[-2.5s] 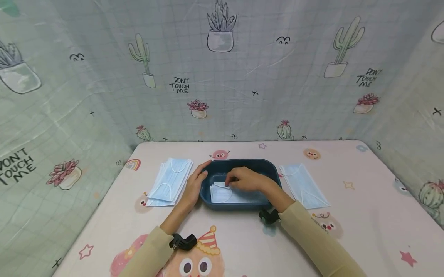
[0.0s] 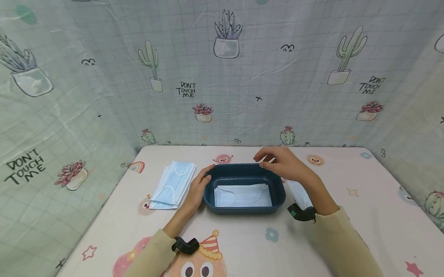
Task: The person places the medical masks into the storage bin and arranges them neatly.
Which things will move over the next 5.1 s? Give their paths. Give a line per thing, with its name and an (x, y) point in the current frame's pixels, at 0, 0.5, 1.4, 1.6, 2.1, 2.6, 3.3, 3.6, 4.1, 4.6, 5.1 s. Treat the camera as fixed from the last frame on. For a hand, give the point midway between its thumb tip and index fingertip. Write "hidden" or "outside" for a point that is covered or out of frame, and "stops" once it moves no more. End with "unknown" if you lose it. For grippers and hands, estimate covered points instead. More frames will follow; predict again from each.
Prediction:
light blue medical mask: (301, 195) (301, 195) (301, 195) (301, 195) (307, 191) (307, 190) (307, 188) (306, 187) (305, 188) (302, 190) (299, 190)
right hand: (257, 162) (297, 166) (306, 178) (306, 179) (307, 180) (307, 176) (305, 172) (304, 172) (301, 174) (297, 177) (295, 177)

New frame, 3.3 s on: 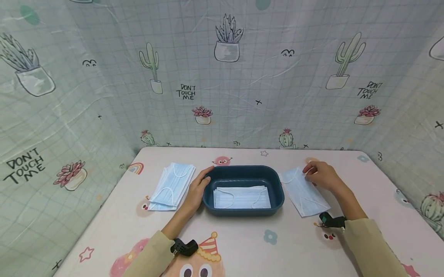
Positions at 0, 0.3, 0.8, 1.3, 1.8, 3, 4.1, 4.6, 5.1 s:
light blue medical mask: (305, 192) (304, 191) (304, 192) (300, 193) (298, 193) (300, 188) (299, 181) stops
right hand: (304, 175) (303, 175) (300, 178) (295, 180) (293, 180) (292, 170) (291, 165) stops

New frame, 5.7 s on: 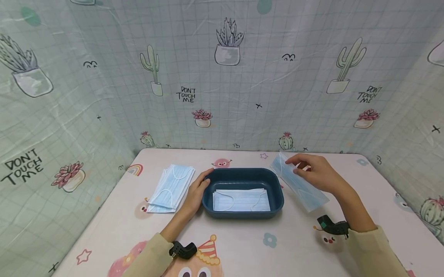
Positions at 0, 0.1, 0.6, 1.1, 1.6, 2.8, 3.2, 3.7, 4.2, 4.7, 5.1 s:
light blue medical mask: (300, 182) (300, 182) (299, 183) (296, 182) (289, 180) (260, 176) (257, 174) (256, 175) (253, 177) (250, 180) (247, 182)
right hand: (290, 168) (290, 167) (289, 167) (286, 167) (279, 165) (251, 159) (247, 158) (246, 160) (243, 162) (241, 164) (241, 165)

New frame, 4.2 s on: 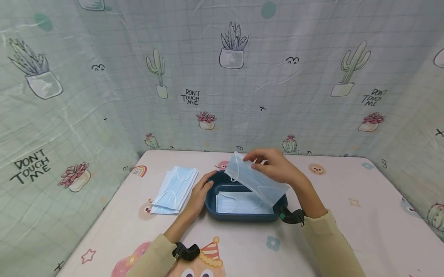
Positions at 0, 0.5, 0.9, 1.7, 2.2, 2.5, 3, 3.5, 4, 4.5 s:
light blue medical mask: (257, 179) (253, 183) (250, 185) (249, 188) (245, 195) (245, 195) (245, 192) (244, 190) (246, 192) (243, 197)
right hand: (247, 164) (245, 166) (244, 167) (240, 172) (234, 182) (236, 184) (240, 185) (242, 178) (242, 179) (241, 188)

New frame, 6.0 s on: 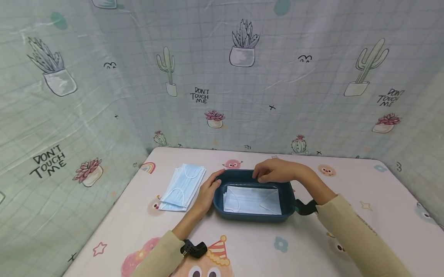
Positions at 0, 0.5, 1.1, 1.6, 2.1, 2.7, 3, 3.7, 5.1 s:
left hand: (221, 175) (221, 175) (221, 174) (209, 165) (180, 171) (175, 179) stops
right hand: (256, 181) (276, 165) (275, 171) stops

